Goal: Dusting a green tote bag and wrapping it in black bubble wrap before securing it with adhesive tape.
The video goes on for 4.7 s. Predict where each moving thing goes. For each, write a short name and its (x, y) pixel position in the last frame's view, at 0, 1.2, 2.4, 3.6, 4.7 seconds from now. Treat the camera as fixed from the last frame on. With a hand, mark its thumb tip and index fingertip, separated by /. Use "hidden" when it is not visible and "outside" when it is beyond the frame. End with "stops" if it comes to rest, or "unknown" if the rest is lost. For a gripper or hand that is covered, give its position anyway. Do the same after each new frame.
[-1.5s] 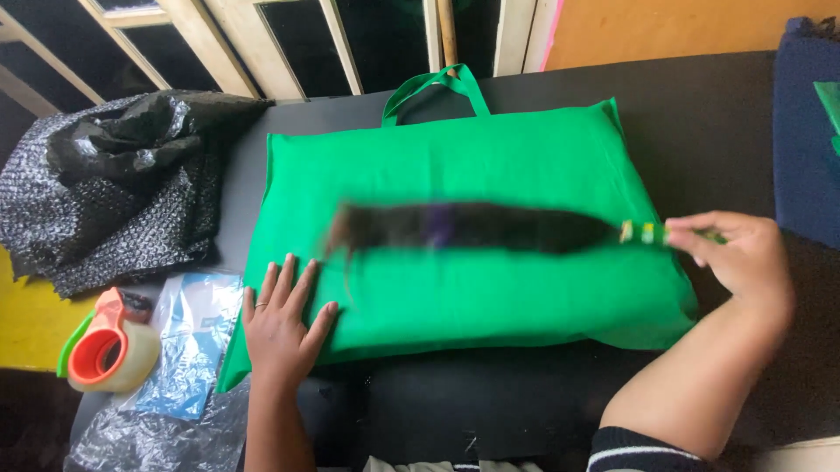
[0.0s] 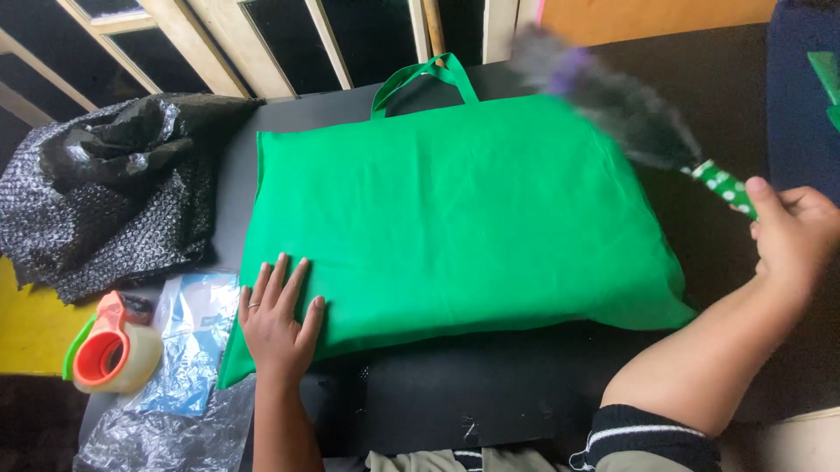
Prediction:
feather duster: (637, 121) (617, 114) (724, 116) hidden hidden
green tote bag: (446, 229) (446, 229) (458, 222) (822, 140) (603, 159)
left hand: (319, 299)/(305, 262) (321, 300)/(306, 263) (264, 303)/(241, 279) (650, 268)/(570, 201) (324, 302)/(318, 272)
right hand: (755, 179)/(764, 206) (739, 167)/(737, 197) (655, 232)/(640, 228) outside (520, 218)/(530, 195)

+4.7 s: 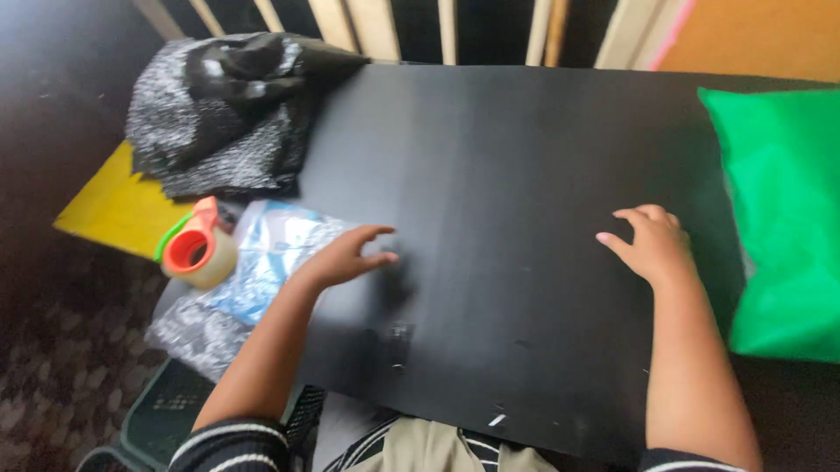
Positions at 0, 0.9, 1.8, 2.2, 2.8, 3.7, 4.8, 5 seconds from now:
large black bubble wrap sheet: (223, 108) (246, 109) (527, 155) (530, 135) (610, 146) (621, 162) (369, 225) (377, 225)
left hand: (395, 260)/(393, 231) (197, 148)/(192, 136) (497, 255)/(532, 230) (521, 240)/(521, 186) (457, 224)/(459, 204) (449, 202)/(431, 215) (57, 181)/(79, 194) (170, 191)/(131, 186)
right hand: (601, 235)/(617, 215) (600, 227)/(617, 217) (602, 248)/(609, 219) (573, 225)/(615, 199) (786, 215)/(751, 195) (818, 235)/outside (633, 267)/(649, 262) (635, 250)/(677, 216)

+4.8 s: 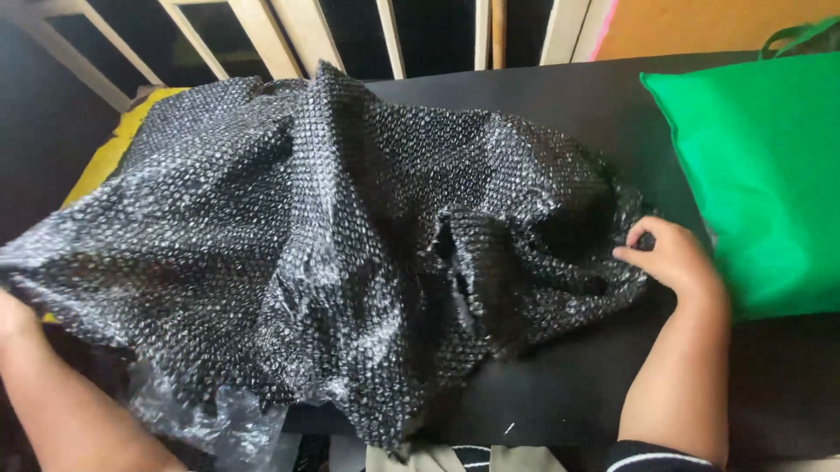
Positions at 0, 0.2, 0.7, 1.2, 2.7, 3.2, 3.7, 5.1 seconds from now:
green tote bag: (768, 177) (768, 177) (768, 177) (768, 177) (768, 177) (827, 153) (825, 142) (678, 207)
large black bubble wrap sheet: (348, 249) (357, 249) (369, 219) (360, 229) (406, 230) (427, 240) (452, 239) (403, 260)
left hand: outside/(19, 275) (128, 261)/(81, 264) (276, 303)/(284, 257) (420, 346)/(416, 289) (384, 336)/(392, 323) (487, 316)/(475, 258) (654, 343)/(647, 281) (307, 229)/(292, 213)
right hand: (618, 253)/(632, 246) (618, 237)/(651, 198) (672, 203)/(696, 171) (577, 258)/(632, 170) (644, 332)/(641, 281) outside (810, 106)/(836, 117) (798, 135)/(797, 141)

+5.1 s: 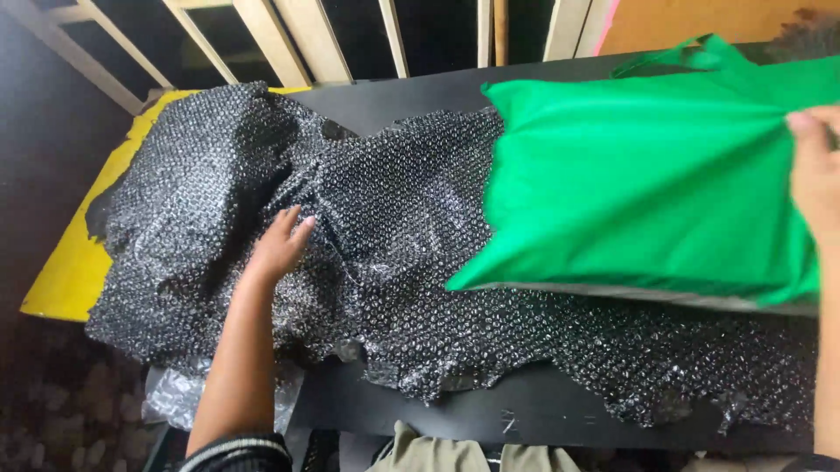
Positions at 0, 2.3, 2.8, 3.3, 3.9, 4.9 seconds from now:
green tote bag: (676, 190) hidden (712, 210) (552, 206) (554, 221) (554, 221)
large black bubble wrap sheet: (407, 249) (410, 244) (398, 236) (398, 236) (398, 236) (500, 345)
left hand: (314, 218)/(299, 204) (390, 200)/(354, 184) (562, 299)/(521, 235) (365, 248)/(342, 204) (440, 328)/(423, 304) (480, 364)/(492, 362)

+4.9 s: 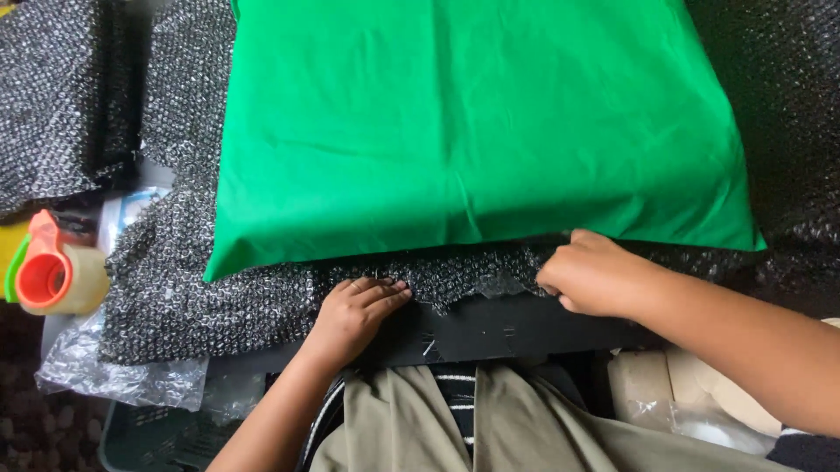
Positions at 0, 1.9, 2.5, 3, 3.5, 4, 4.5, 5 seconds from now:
large black bubble wrap sheet: (420, 275) (231, 248) (227, 232) (248, 224) (278, 262) (309, 220) (289, 195) (304, 227)
left hand: (397, 299)/(412, 294) (162, 299)/(89, 302) (91, 290)/(88, 277) (343, 297)/(346, 279) (180, 267)/(237, 244) (196, 28)/(233, 28) outside (323, 188)/(302, 109)

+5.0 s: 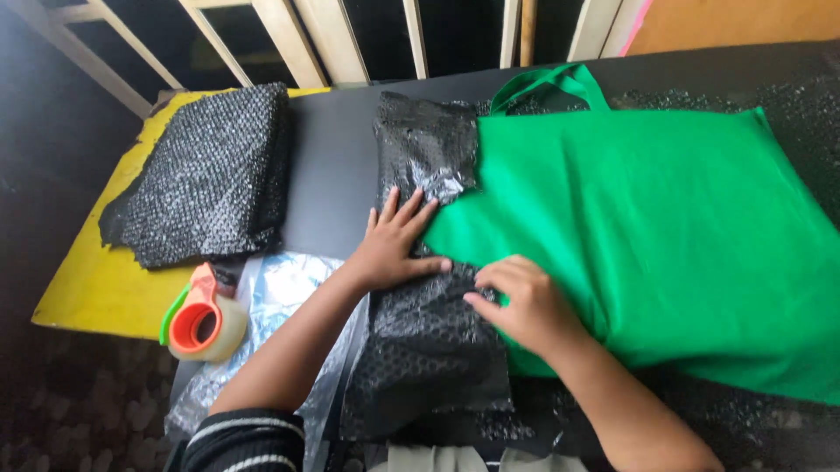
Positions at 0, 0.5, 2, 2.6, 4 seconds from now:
large black bubble wrap sheet: (427, 302) (422, 312) outside outside (596, 265)
left hand: (451, 269)/(436, 199) (468, 272)/(436, 204) (452, 277)/(417, 201) (448, 275)/(411, 207) (426, 222)/(420, 226)
right hand: (473, 295)/(478, 295) (550, 390)/(550, 359) (732, 268)/(740, 242) outside (461, 415)/(426, 386)

